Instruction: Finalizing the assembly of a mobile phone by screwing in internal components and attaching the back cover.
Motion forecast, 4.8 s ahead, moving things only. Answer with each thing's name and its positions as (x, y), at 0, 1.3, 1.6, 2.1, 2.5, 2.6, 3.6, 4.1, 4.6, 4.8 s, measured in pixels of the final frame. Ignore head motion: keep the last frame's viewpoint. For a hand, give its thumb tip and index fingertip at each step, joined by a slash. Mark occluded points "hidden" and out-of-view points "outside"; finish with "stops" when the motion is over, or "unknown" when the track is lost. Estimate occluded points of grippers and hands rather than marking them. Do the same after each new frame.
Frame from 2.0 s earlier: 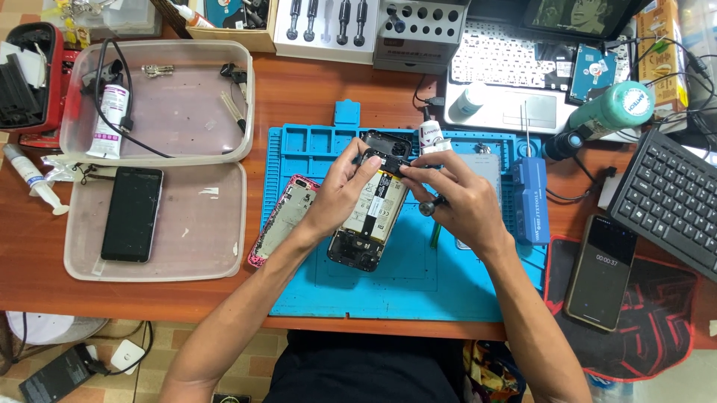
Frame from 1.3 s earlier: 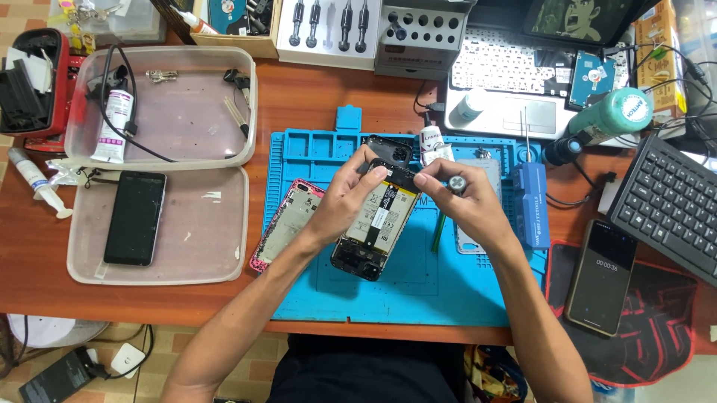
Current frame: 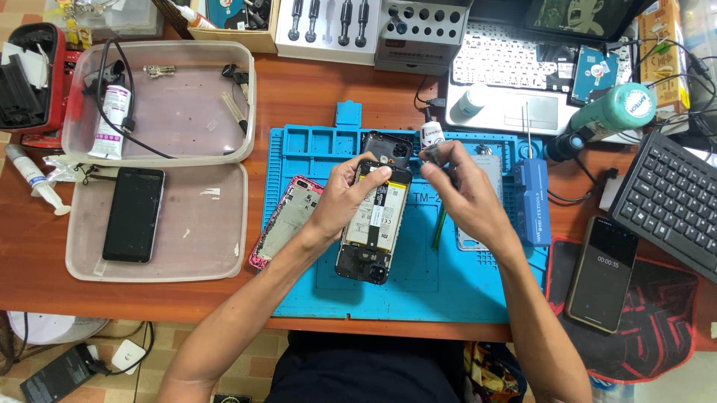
opened black smartphone: (374, 223) (373, 221) (374, 222) (375, 224) (375, 227) (375, 225) (373, 223) (373, 225) (372, 220) (359, 207)
black precision screwdriver: (431, 163) (443, 172) (437, 175) (441, 178) (440, 179) (441, 179) (440, 172) (440, 177) (443, 160) (466, 142)
left hand: (393, 173)/(387, 182) (390, 171)/(384, 184) (392, 173)/(386, 186) (396, 177)/(391, 187) (397, 177)/(392, 187) (397, 178)/(389, 188) (396, 175)/(389, 186) (398, 178)/(391, 188) (391, 169)/(385, 180) (361, 153)/(365, 159)
right hand: (424, 165)/(419, 157) (446, 172)/(479, 164) (437, 175)/(467, 167) (440, 179)/(461, 180) (438, 178)/(454, 179) (437, 181)/(460, 182) (444, 172)/(462, 168) (441, 176)/(468, 173) (426, 171)/(484, 137) (451, 151)/(469, 126)

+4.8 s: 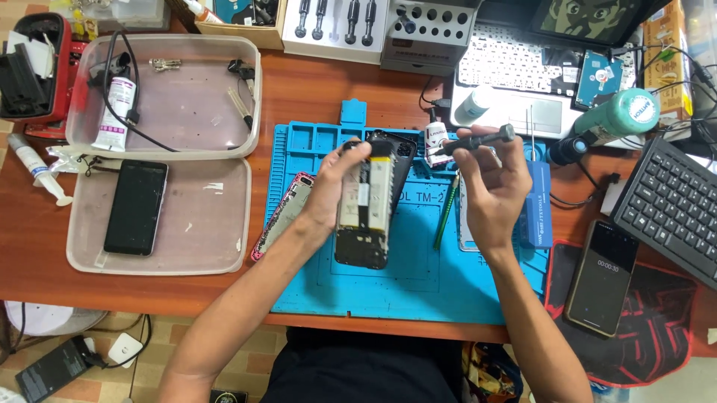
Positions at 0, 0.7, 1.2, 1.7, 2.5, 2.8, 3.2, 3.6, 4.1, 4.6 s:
opened black smartphone: (364, 205) (340, 170) (349, 178) (368, 203) (374, 214) (374, 214) (374, 215) (379, 215) (380, 220) (382, 224)
black precision screwdriver: (473, 142) (414, 168) (410, 170) (470, 147) (453, 156) (451, 158) (449, 160) (457, 158) (435, 169) (437, 176)
left hand: (367, 151)/(371, 157) (325, 129)/(335, 131) (346, 139)/(335, 103) (383, 161)/(391, 152) (400, 175)/(400, 174) (399, 174)/(400, 175) (399, 175)/(399, 176) (407, 189)/(407, 141) (412, 205)/(416, 139) (410, 207)/(416, 143)
right hand: (457, 151)/(476, 126) (403, 188)/(403, 161) (399, 192)/(395, 165) (464, 151)/(478, 135) (441, 166)/(452, 143) (443, 167)/(451, 147) (438, 170)/(448, 149) (443, 168)/(454, 140) (426, 181)/(457, 159) (440, 179)/(462, 170)

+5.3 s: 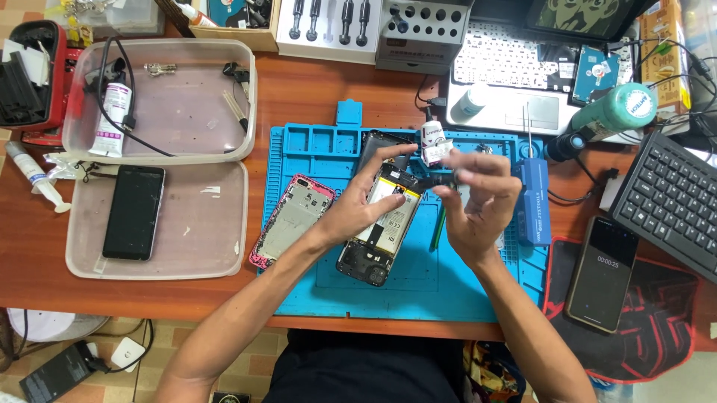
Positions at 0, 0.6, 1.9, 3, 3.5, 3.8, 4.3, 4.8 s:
opened black smartphone: (380, 226) (378, 226) (343, 182) (365, 217) (367, 215) (371, 218) (380, 231) (380, 233)
black precision screwdriver: (439, 179) (433, 173) (403, 173) (449, 153) (445, 157) (451, 154) (436, 167) (421, 177)
left hand: (406, 208)/(415, 148) (407, 209)/(417, 151) (333, 131)/(336, 101) (398, 186)/(399, 180) (396, 182)/(396, 179) (404, 194)/(406, 159) (409, 205)/(413, 136) (407, 204)/(409, 132)
right hand: (440, 182)/(466, 171) (440, 172)/(457, 164) (390, 193)/(389, 173) (449, 151)/(456, 142) (435, 162)/(445, 148) (441, 160)/(449, 145) (431, 179)/(471, 150) (411, 188)/(437, 168)

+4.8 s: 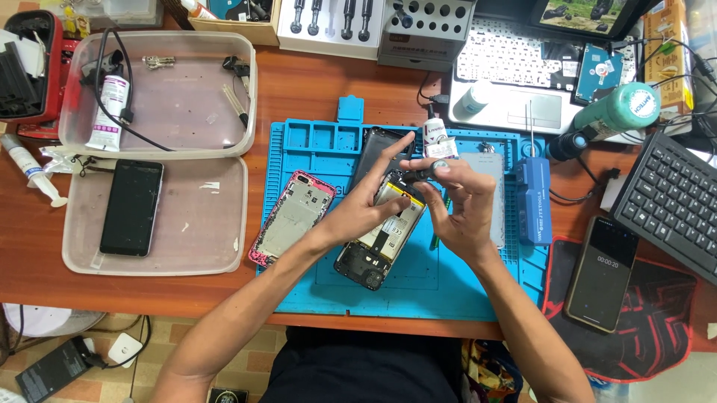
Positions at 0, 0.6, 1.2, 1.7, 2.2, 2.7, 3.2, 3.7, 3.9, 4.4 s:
opened black smartphone: (381, 229) (384, 233) (384, 235) (382, 234) (381, 233) (381, 233) (316, 154) (330, 163) (331, 164) (352, 197)
black precision screwdriver: (423, 174) (428, 184) (423, 179) (421, 182) (420, 183) (410, 175) (400, 178) (387, 192) (389, 189) (462, 139)
left hand: (409, 201)/(412, 128) (418, 206)/(417, 141) (415, 208)/(420, 142) (413, 207)/(417, 142) (412, 207)/(417, 140) (406, 205)/(417, 136) (308, 110)/(287, 70) (324, 114)/(329, 96) (324, 113)/(332, 104) (382, 159)/(385, 149)
right hand: (413, 185)/(441, 164) (422, 185)/(441, 178) (424, 180)/(439, 171) (415, 183)/(434, 175) (414, 186)/(438, 177) (402, 185)/(421, 158) (393, 194)/(392, 176) (379, 209)/(372, 189) (381, 207)/(375, 186) (460, 144)/(469, 123)

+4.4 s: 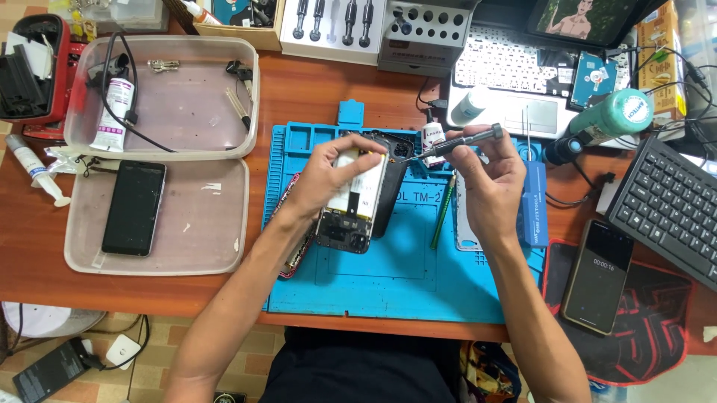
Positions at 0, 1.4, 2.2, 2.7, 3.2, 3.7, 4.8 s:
opened black smartphone: (352, 198) (374, 219) (379, 229) (382, 239) (383, 238) (384, 239) (378, 219)
black precision screwdriver: (459, 142) (442, 163) (430, 171) (436, 190) (432, 188) (434, 187) (448, 185)
left hand: (382, 161)/(385, 151) (404, 196)/(415, 134) (405, 201)/(410, 130) (414, 215)/(422, 147) (412, 213)/(422, 146) (413, 214)/(425, 148) (399, 190)/(403, 126)
right hand: (457, 147)/(467, 127) (434, 174)/(476, 155) (422, 181)/(453, 167) (425, 189)/(455, 184) (422, 188)/(449, 184) (424, 184)/(447, 179) (454, 151)/(461, 137)

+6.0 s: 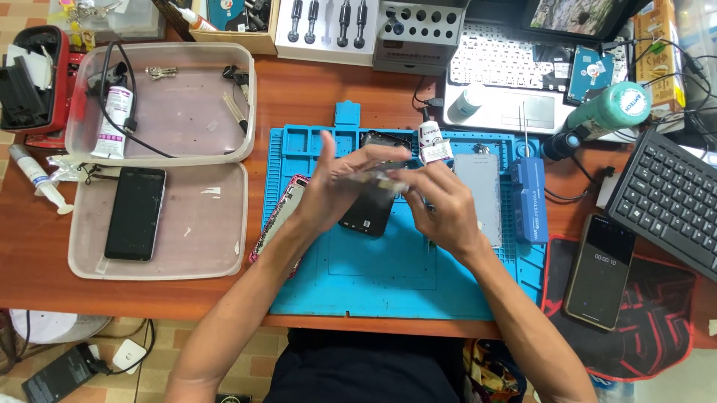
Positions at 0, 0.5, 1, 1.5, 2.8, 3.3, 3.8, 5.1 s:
opened black smartphone: (364, 181) (355, 144) (371, 157) (396, 171) (394, 160) (384, 194) (374, 157) (385, 167)
black phone back cover: (370, 207) (370, 207) (404, 183) (401, 114) (397, 161) (385, 195) (375, 160) (387, 159)
left hand: (327, 142)/(397, 142) (350, 139)/(350, 120) (353, 153)/(352, 130) (376, 171)/(381, 135) (374, 160)/(371, 130) (375, 156)/(380, 142) (345, 135)/(347, 122) (374, 163)/(379, 152)
right hand: (403, 186)/(391, 178) (398, 178)/(401, 159) (414, 174)/(421, 142) (422, 153)/(406, 139) (415, 159)/(401, 139) (401, 174)/(389, 154) (388, 198)/(412, 136) (406, 176)/(402, 153)

